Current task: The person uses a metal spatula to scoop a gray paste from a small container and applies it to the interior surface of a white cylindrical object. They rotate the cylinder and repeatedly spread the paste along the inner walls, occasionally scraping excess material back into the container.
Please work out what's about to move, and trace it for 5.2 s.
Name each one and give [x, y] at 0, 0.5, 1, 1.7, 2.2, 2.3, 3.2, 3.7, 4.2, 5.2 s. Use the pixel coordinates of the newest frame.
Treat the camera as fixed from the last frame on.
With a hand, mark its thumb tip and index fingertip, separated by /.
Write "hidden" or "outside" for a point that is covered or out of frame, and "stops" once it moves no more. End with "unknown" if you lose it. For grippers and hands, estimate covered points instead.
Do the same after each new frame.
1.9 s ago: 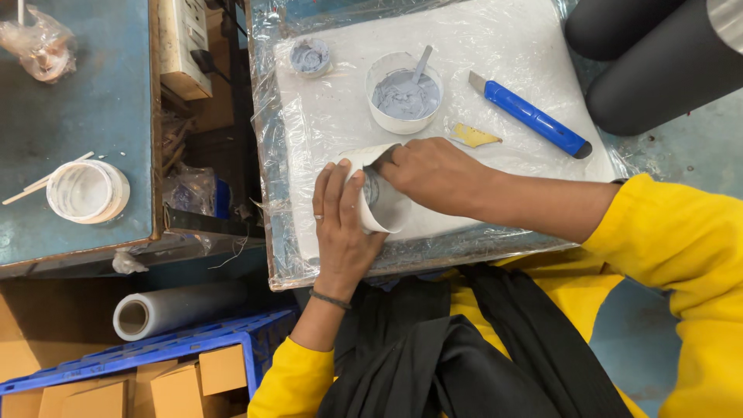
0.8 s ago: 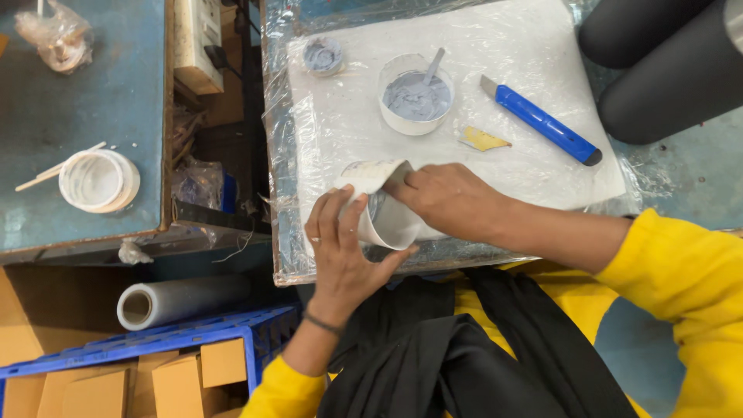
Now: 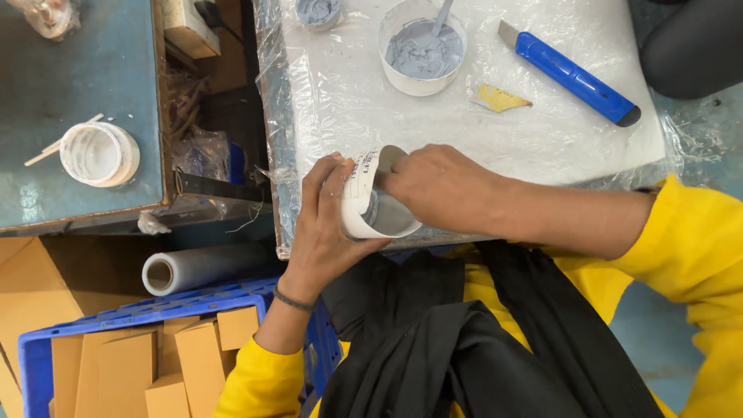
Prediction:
white plastic cup with label: [378, 195] [376, 197] [368, 203] [363, 214] [368, 223] [369, 224] [375, 222] [373, 227] [369, 235] [368, 232]
flat metal scraper: [380, 185] [375, 173] [360, 176] [354, 194] [377, 205] [379, 205] [379, 212] [380, 210] [375, 224] [368, 229]
left hand: [392, 235]/[351, 163] [393, 235]/[342, 168] [396, 232]/[326, 192] [392, 236]/[321, 212] [387, 236]/[344, 227] [386, 235]/[345, 229] [388, 241]/[349, 229] [390, 238]/[351, 241] [389, 238]/[346, 250] [395, 241]/[344, 243]
right hand: [408, 190]/[395, 178] [399, 186]/[385, 174] [391, 189]/[364, 172] [381, 199]/[360, 188] [404, 212]/[385, 194] [411, 218]/[388, 199] [405, 222]/[380, 202] [406, 217]/[390, 203] [406, 234]/[379, 215] [393, 234]/[365, 219]

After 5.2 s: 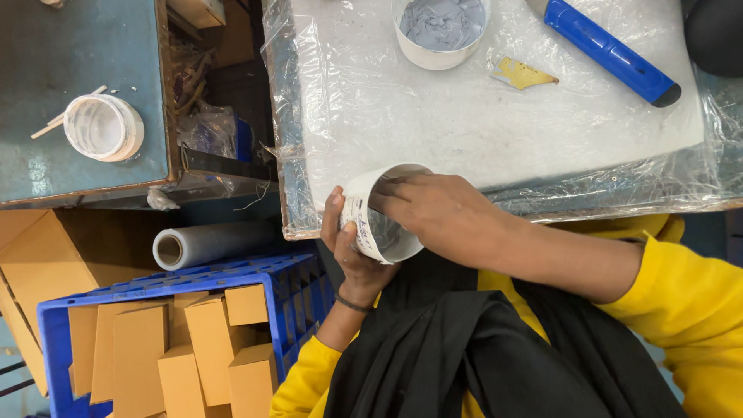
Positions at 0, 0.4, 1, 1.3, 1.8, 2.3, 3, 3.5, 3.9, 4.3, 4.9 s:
white plastic cup with label: [381, 214] [385, 217] [385, 214] [385, 217] [387, 205] [392, 205] [387, 203] [384, 199] [391, 191] [376, 170] [351, 139]
flat metal scraper: [381, 211] [385, 217] [381, 209] [384, 225] [381, 200] [397, 190] [381, 201] [375, 185] [375, 181] [374, 176] outside
left hand: [410, 224]/[355, 226] [411, 225]/[356, 230] [415, 226]/[358, 230] [410, 225]/[353, 232] [427, 251]/[345, 206] [414, 217]/[355, 182] [408, 206]/[358, 192] [416, 209]/[347, 184] [424, 209]/[357, 177] [413, 202]/[333, 145] [394, 179]/[309, 125]
right hand: [407, 217]/[378, 201] [420, 227]/[395, 222] [411, 222]/[383, 200] [418, 244]/[398, 236] [404, 213]/[381, 186] [421, 202]/[406, 183] [400, 216]/[397, 212] [406, 200]/[386, 188] [399, 208]/[394, 204] [412, 173]/[380, 166] outside

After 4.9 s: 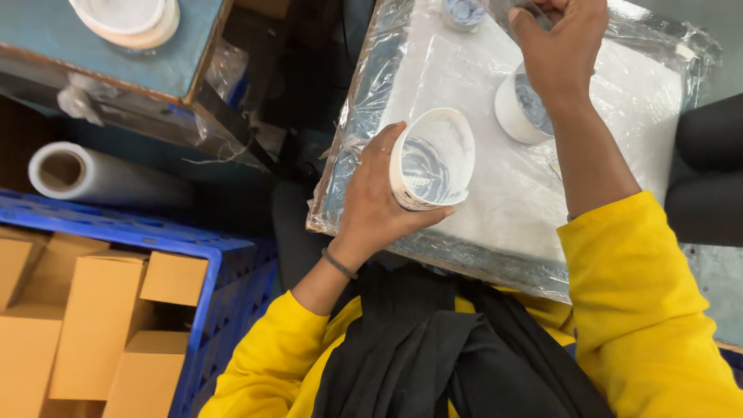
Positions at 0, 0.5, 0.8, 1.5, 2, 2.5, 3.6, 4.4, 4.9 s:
white plastic cup with label: [432, 160] [434, 161] [435, 161] [435, 159] [434, 160] [432, 157] [416, 214] [430, 224] [436, 227]
flat metal scraper: [517, 12] [486, 14] [475, 15] [465, 27] [454, 34] [442, 42] [550, 189] [438, 208] [426, 204]
left hand: [447, 213]/[401, 125] [451, 214]/[402, 126] [453, 214]/[403, 126] [453, 211]/[403, 125] [451, 212]/[403, 124] [449, 210]/[401, 123] [420, 246]/[399, 192] [428, 237]/[425, 215] [433, 236]/[433, 223]
right hand: [515, 16]/[528, 4] [495, 39]/[490, 28] [484, 46]/[481, 42] [475, 59]/[467, 53] [465, 64]/[453, 58] [457, 70]/[446, 67] [573, 201]/[565, 190] [450, 224]/[442, 207] [444, 231]/[428, 220]

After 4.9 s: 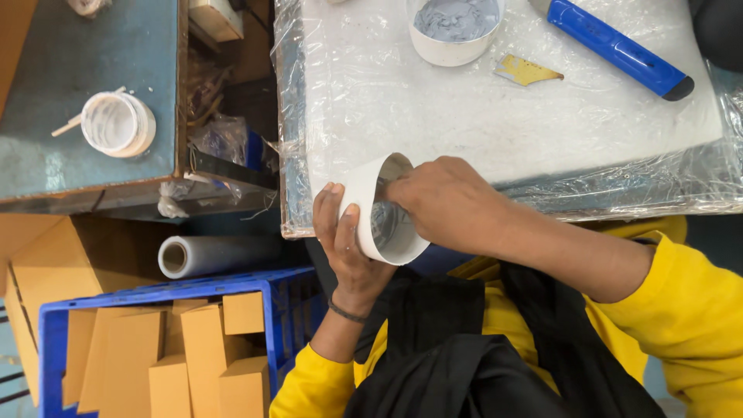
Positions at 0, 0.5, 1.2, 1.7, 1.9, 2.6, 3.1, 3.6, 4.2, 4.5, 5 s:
white plastic cup with label: [384, 209] [381, 204] [381, 204] [382, 201] [380, 199] [389, 193] [397, 202] [362, 201] [368, 187] [375, 175] [369, 141]
flat metal scraper: [384, 190] [379, 205] [376, 188] [378, 194] [371, 203] hidden hidden [362, 188] [360, 171] [362, 160] [383, 125]
left hand: [404, 216]/[354, 209] [405, 213]/[352, 203] [412, 221]/[348, 194] [415, 217]/[350, 195] [412, 215]/[347, 194] [419, 226]/[355, 192] [424, 225]/[364, 192] [405, 220]/[321, 192] [402, 215]/[334, 161] [400, 209]/[348, 134] [390, 201]/[355, 96]
right hand: [414, 207]/[396, 204] [413, 221]/[392, 218] [399, 203]/[389, 198] [397, 202]/[389, 190] [397, 217]/[385, 208] [393, 204]/[398, 194] [402, 196]/[398, 189] [382, 200]/[366, 189] [380, 173]/[362, 162] [385, 163]/[374, 161] [397, 123]/[385, 114]

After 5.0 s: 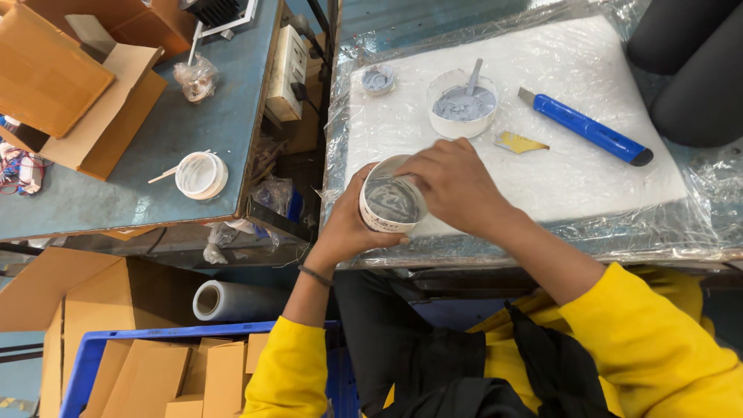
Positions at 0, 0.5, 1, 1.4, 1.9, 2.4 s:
white plastic cup with label: [392, 196] [406, 209] [404, 210] [401, 212] [403, 205] [405, 201]
flat metal scraper: [403, 183] [413, 195] [398, 202] [396, 202] [394, 198] [398, 195]
left hand: [406, 243]/[384, 165] [430, 247]/[382, 180] [425, 251]/[382, 179] [420, 251]/[383, 178] [417, 247]/[393, 171] [416, 244]/[395, 170]
right hand: [413, 182]/[404, 175] [424, 195]/[425, 185] [411, 203]/[401, 197] [409, 202]/[397, 198] [409, 199]/[395, 193] [409, 195]/[400, 186]

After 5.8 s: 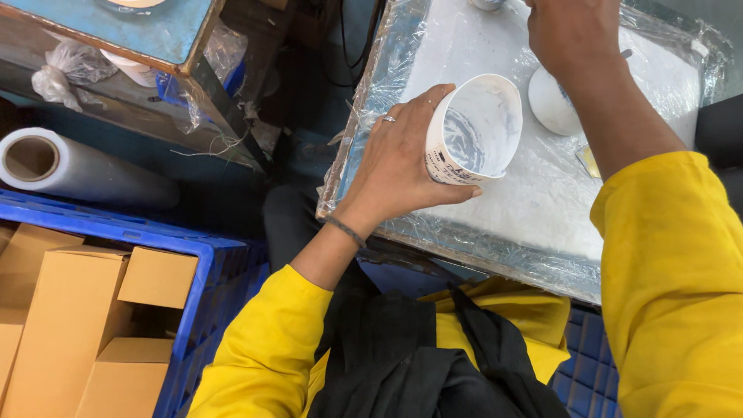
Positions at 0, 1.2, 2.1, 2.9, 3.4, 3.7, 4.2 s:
white plastic cup with label: [474, 130] [473, 129] [469, 124] [446, 207] [450, 207] [454, 210] [457, 227]
flat metal scraper: hidden outside [522, 4] [566, 194] [472, 195] hidden hidden
left hand: [476, 196]/[449, 90] [477, 196]/[450, 88] [471, 188]/[447, 81] [439, 251]/[432, 172] [450, 246]/[457, 159] [471, 233]/[475, 164] [513, 238]/[547, 166]
right hand: [552, 12]/[538, 8] [555, 18]/[536, 13] [550, 18]/[545, 18] [584, 210]/[589, 198] [484, 202]/[484, 190] [476, 194]/[467, 187] [438, 213]/[423, 211]

